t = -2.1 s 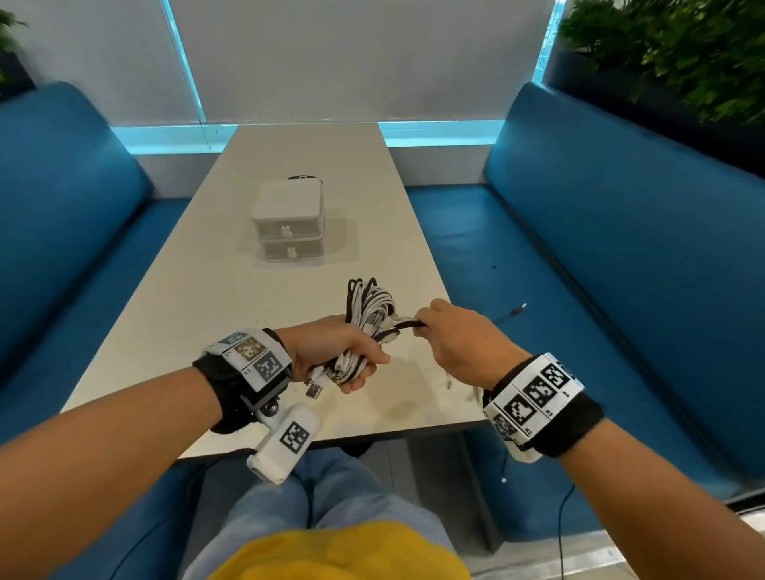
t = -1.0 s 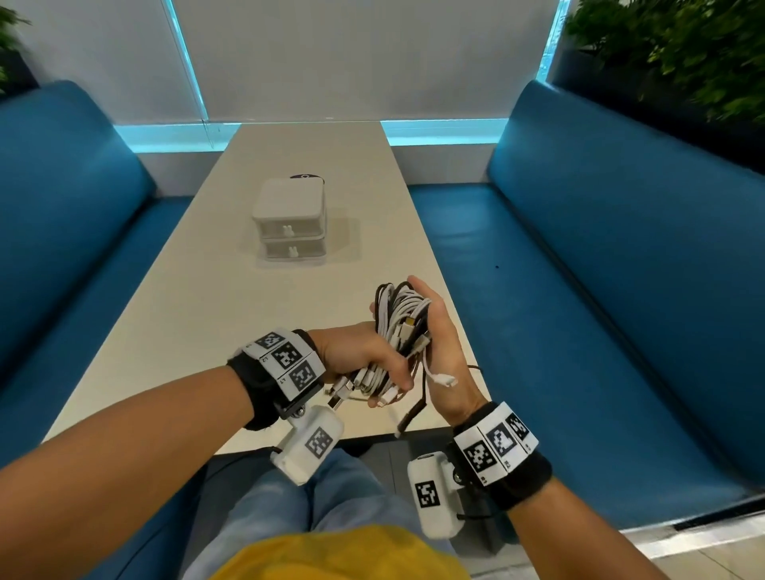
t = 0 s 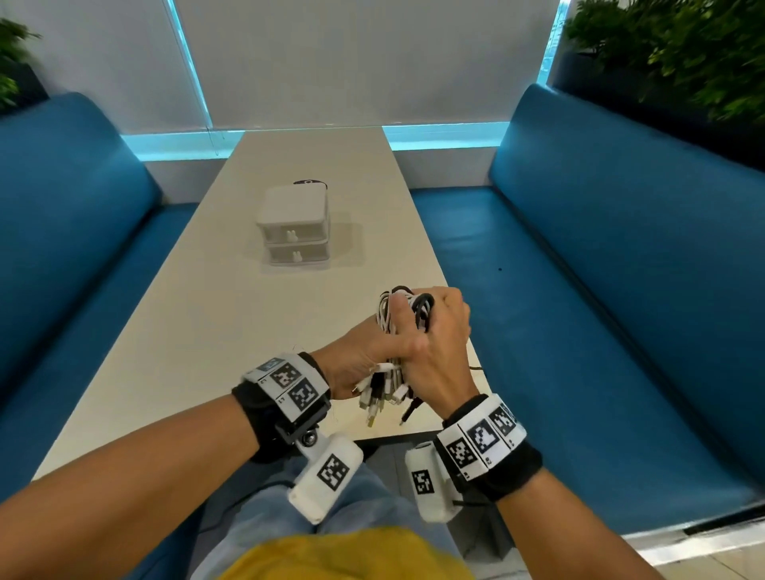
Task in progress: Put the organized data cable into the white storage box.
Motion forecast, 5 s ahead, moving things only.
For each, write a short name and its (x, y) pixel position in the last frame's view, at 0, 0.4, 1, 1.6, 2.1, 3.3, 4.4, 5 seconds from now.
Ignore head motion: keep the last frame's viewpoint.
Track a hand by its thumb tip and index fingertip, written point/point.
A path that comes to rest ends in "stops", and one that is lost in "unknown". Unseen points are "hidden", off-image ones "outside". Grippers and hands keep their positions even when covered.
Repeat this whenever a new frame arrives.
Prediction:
bundle of black and white cables: (396, 341) (378, 337) (340, 321) (332, 309) (293, 290) (287, 283) (316, 305) (325, 327)
left hand: (440, 343)/(449, 323) (414, 351)/(421, 329) (370, 309)/(372, 296) (350, 278)/(348, 282) (314, 262)/(307, 279) (296, 238)/(297, 263) (341, 266)/(331, 297) (326, 256)/(356, 307)
right hand: (397, 294)/(397, 315) (403, 282)/(365, 295) (372, 337)/(355, 323) (373, 307)/(357, 333) (331, 353)/(343, 362) (333, 340)/(329, 355) (336, 297)/(334, 310) (322, 301)/(327, 295)

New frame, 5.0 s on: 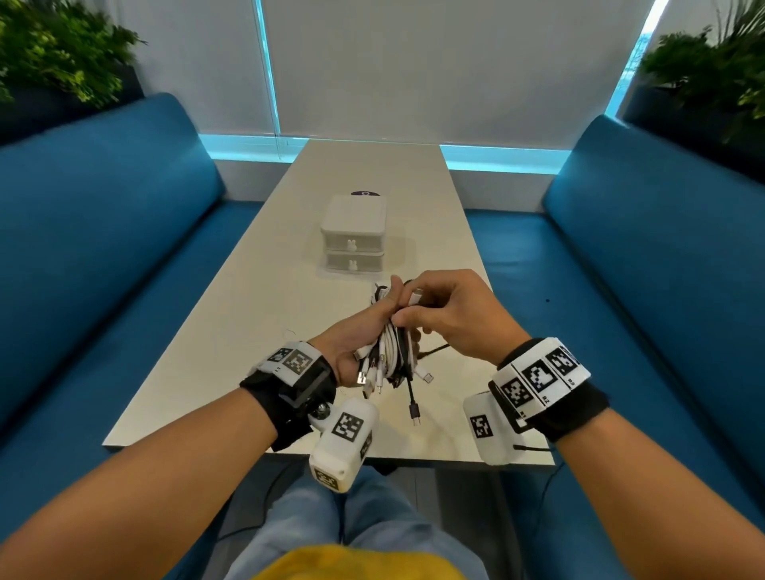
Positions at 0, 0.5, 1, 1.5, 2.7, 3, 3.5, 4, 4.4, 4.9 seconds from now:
bundle of black and white cables: (392, 342) (390, 330) (380, 341) (371, 346) (317, 277) (296, 261) (270, 249) (279, 241) (309, 246) (320, 300)
white storage box: (355, 232) (355, 232) (355, 232) (355, 232) (355, 232) (355, 232) (355, 232) (347, 221) (334, 248) (318, 284)
clear plastic drawer: (354, 262) (354, 262) (354, 262) (354, 262) (354, 262) (354, 262) (354, 262) (342, 262) (330, 303) (339, 338)
left hand: (401, 273)/(424, 326) (418, 305)/(417, 318) (410, 353)/(420, 334) (396, 359)/(404, 343) (344, 267)/(343, 254) (318, 240)/(313, 233) (293, 235)/(287, 232) (299, 232)/(294, 230) (319, 256)/(311, 250) (330, 327)/(315, 305)
right hand: (393, 316)/(399, 311) (383, 305)/(395, 296) (384, 321)/(413, 307) (395, 298)/(404, 301) (357, 285)/(346, 271) (341, 271)/(318, 269) (349, 227)/(347, 227) (342, 244)/(341, 220) (337, 292)/(324, 264) (355, 330)/(382, 302)

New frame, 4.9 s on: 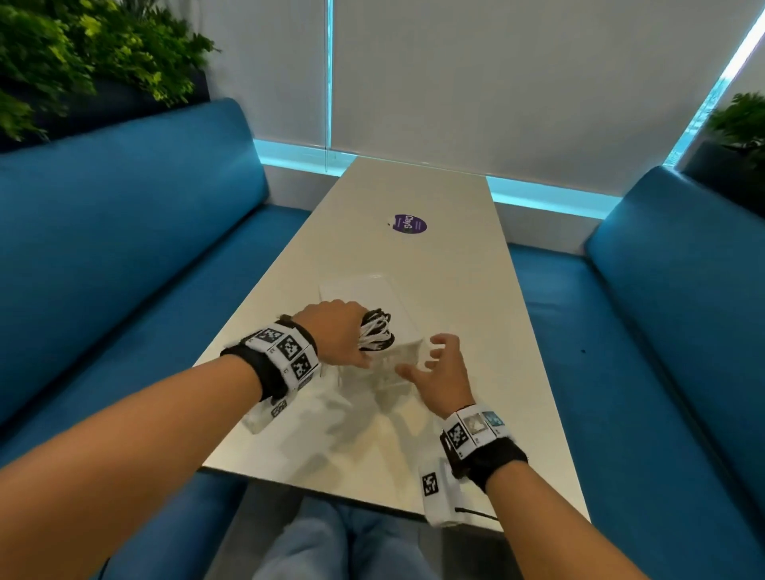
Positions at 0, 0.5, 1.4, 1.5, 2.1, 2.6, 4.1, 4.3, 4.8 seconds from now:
bundle of black and white cables: (366, 331) (365, 338) (365, 332) (366, 333) (385, 362) (392, 373) (375, 383) (374, 386) (370, 405)
clear plastic drawer: (380, 374) (372, 387) (380, 423) stops
left hand: (373, 361)/(359, 335) (368, 356)/(362, 336) (360, 351)/(360, 334) (361, 350)/(360, 333) (387, 350)/(426, 301) (388, 372)/(450, 333) (370, 373)/(386, 328) (368, 358)/(381, 331) (358, 364)/(385, 328)
right hand: (395, 367)/(426, 341) (373, 378)/(389, 403) (431, 405)/(436, 397) (434, 415)/(439, 404) (376, 369)/(384, 356) (385, 411)/(391, 404) (377, 406)/(395, 389) (359, 401)/(400, 376) (371, 409)/(380, 371)

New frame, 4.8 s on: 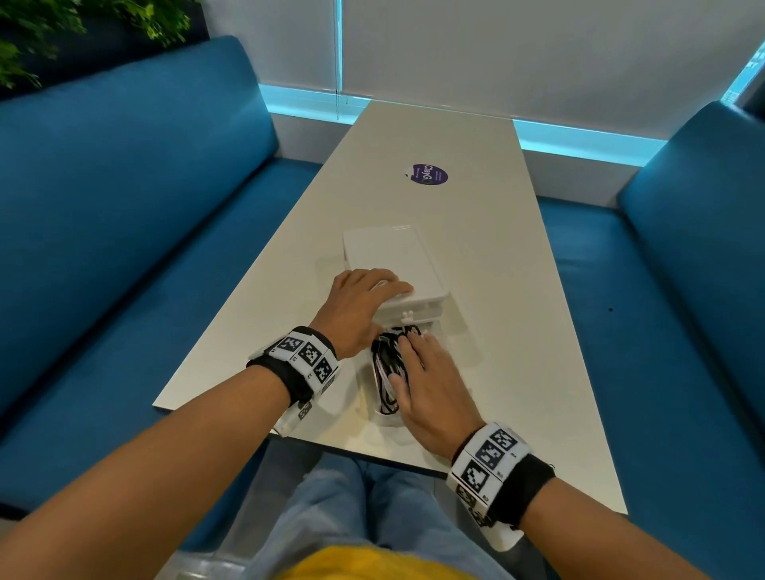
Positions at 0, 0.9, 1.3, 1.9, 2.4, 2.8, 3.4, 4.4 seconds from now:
bundle of black and white cables: (390, 365) (398, 356) (401, 353) (406, 345) (403, 334) (400, 325) (391, 311) hidden
white storage box: (394, 275) (394, 275) (394, 275) (394, 275) (394, 275) (394, 275) (394, 275) (426, 216)
clear plastic drawer: (390, 383) (390, 383) (395, 364) (404, 360) (408, 345) (408, 334) (400, 313) (418, 276)
left hand: (377, 323)/(405, 285) (385, 335)/(412, 291) (395, 342)/(412, 285) (402, 373)/(411, 280) (401, 365)/(410, 276) (395, 353)/(411, 273) (398, 325)/(415, 262) (396, 292)/(407, 245)
right hand: (391, 369)/(400, 330) (393, 372)/(404, 331) (395, 399)/(409, 339) (422, 393)/(417, 337) (415, 360)/(422, 319) (417, 360)/(401, 320) (412, 334)/(402, 308) (439, 295)/(450, 258)

